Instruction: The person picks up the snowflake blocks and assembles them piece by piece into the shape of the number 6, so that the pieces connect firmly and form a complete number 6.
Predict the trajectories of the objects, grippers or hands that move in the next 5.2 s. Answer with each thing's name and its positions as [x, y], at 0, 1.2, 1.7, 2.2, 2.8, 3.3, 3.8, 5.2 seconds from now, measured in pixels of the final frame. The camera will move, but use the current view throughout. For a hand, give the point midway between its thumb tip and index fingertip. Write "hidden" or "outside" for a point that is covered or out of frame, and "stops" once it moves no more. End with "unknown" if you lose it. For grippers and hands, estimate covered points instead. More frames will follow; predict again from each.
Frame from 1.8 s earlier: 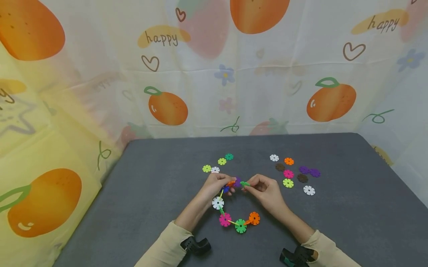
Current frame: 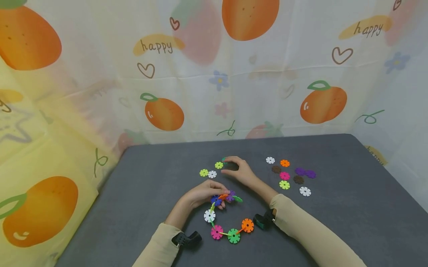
multicolored snowflake block assembly: [227, 217] [226, 218] [225, 218] [225, 217] [226, 212] [224, 212] [224, 210] [226, 207]
white snowflake block: [212, 174] [212, 174] [217, 173] [240, 177] [247, 180] [246, 180] [245, 180] [239, 187]
lime snowflake block: [204, 173] [204, 173] [209, 173] [231, 175] stops
lime snowflake block: [219, 165] [218, 167] hidden hidden [245, 172] stops
dark green snowflake block: [225, 161] [226, 159] [226, 161] [247, 165] [250, 167] stops
left hand: [225, 192] [225, 192] [225, 192] [225, 190] [224, 184] [227, 186] stops
right hand: [218, 166] [204, 172] [209, 174] [230, 178] [240, 181] [244, 180] [242, 177] [235, 186]

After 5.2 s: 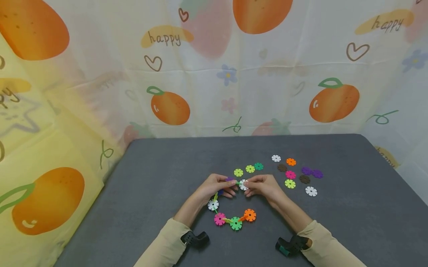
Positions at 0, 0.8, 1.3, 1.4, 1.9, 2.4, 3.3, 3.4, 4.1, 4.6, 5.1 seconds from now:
multicolored snowflake block assembly: [230, 204] [230, 204] [229, 204] [229, 205] [229, 205] [229, 204] [232, 202] [232, 202] [239, 204] stops
lime snowflake block: [239, 172] [239, 172] [239, 172] [238, 173] [240, 175] [249, 179] [246, 183] stops
right hand: [240, 183] [240, 176] [237, 170] [236, 169] [238, 173] [244, 176] [243, 185] [243, 184] [243, 186] [241, 183] [242, 177]

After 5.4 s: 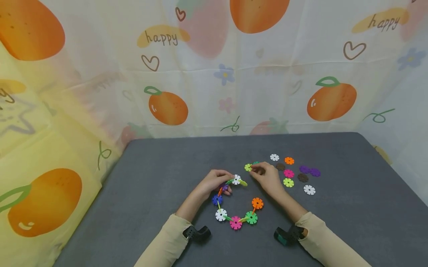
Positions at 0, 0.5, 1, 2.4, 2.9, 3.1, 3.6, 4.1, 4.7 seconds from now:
white snowflake block: [237, 179] [237, 179] [235, 178] [232, 176] [234, 179] [232, 181] [230, 183] [227, 183] [224, 182]
lime snowflake block: [243, 183] [243, 183] [242, 182] [239, 180] [240, 180] [239, 181] [238, 184] [235, 183] [230, 179]
lime snowflake block: [248, 168] [249, 169] [252, 174] [245, 181] [247, 182] [246, 183] [244, 186] [240, 183] [238, 179]
dark green snowflake block: [256, 163] [256, 163] [256, 163] [256, 163] [256, 163] [257, 164] [254, 168] [252, 175] [249, 192]
right hand: [245, 170] [244, 169] [249, 173] [242, 179] [253, 167] [254, 164] [253, 166] [248, 172] [245, 189]

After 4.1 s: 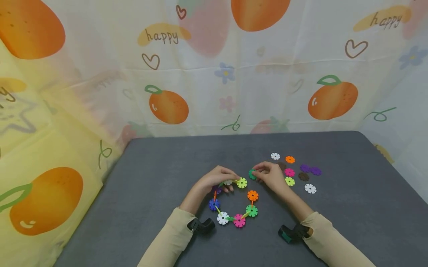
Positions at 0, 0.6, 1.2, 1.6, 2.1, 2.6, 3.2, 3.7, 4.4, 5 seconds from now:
multicolored snowflake block assembly: [233, 201] [234, 201] [236, 200] [237, 201] [240, 201] [240, 200] [241, 197] [243, 198] [248, 194] [244, 193]
white snowflake block: [228, 182] [224, 181] [226, 181] [228, 182] [230, 183] [227, 184] [225, 183] [228, 185] [232, 181] [239, 173]
lime snowflake block: [235, 182] [231, 178] [233, 179] [235, 180] [236, 180] hidden hidden hidden [238, 177] [245, 174]
lime snowflake block: [241, 182] [238, 178] [240, 177] [241, 179] [243, 178] [240, 177] [237, 174] [240, 175] [244, 175] [253, 176]
dark green snowflake block: [253, 174] [250, 191] [248, 181] [249, 181] [249, 180] [248, 183] [245, 179] [247, 180] [252, 177] [257, 181]
right hand: [249, 171] [246, 188] [245, 184] [245, 185] [245, 183] [250, 187] [249, 179] [248, 180] [253, 174] [260, 183]

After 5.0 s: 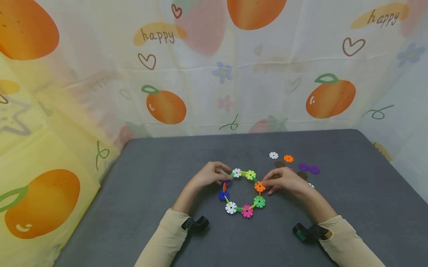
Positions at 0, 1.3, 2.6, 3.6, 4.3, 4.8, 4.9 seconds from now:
multicolored snowflake block assembly: [242, 193] [244, 193] [244, 194] [246, 200] [246, 201] [249, 196] [248, 196]
white snowflake block: [237, 173] [245, 173] [245, 175] [263, 190] [266, 195] [267, 208] [267, 208]
lime snowflake block: [243, 174] [252, 177] [251, 178] [264, 197] [266, 203] [261, 213] [261, 213]
lime snowflake block: [251, 175] [258, 180] [257, 182] [265, 205] [265, 211] [255, 217] [254, 217]
dark green snowflake block: [255, 180] [261, 187] [260, 189] [259, 211] [259, 215] [247, 217] [246, 217]
lime snowflake block: hidden hidden [287, 180] [289, 178] [261, 175] [260, 165] [259, 166]
left hand: [226, 175] [225, 177] [221, 185] [229, 179] [222, 195] [235, 174] [236, 174]
right hand: [258, 183] [262, 193] [281, 177] [281, 178] [257, 173] [257, 164] [256, 165]

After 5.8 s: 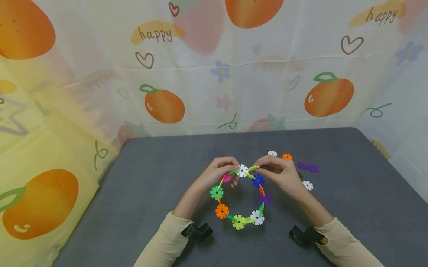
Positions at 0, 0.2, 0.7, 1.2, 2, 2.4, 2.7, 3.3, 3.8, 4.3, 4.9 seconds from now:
lime snowflake block: [253, 168] [255, 168] [255, 169] [257, 166] [254, 171] [252, 171] [247, 172] stops
pink snowflake block: [285, 169] [285, 169] [285, 169] [285, 169] [285, 169] [285, 169] [285, 169] [285, 169] [286, 169] [275, 164] [256, 167]
right hand: [252, 169] [253, 170] [252, 171] [255, 169] [254, 173] [252, 170] [261, 162] [280, 161] [281, 168] [271, 161] [254, 164]

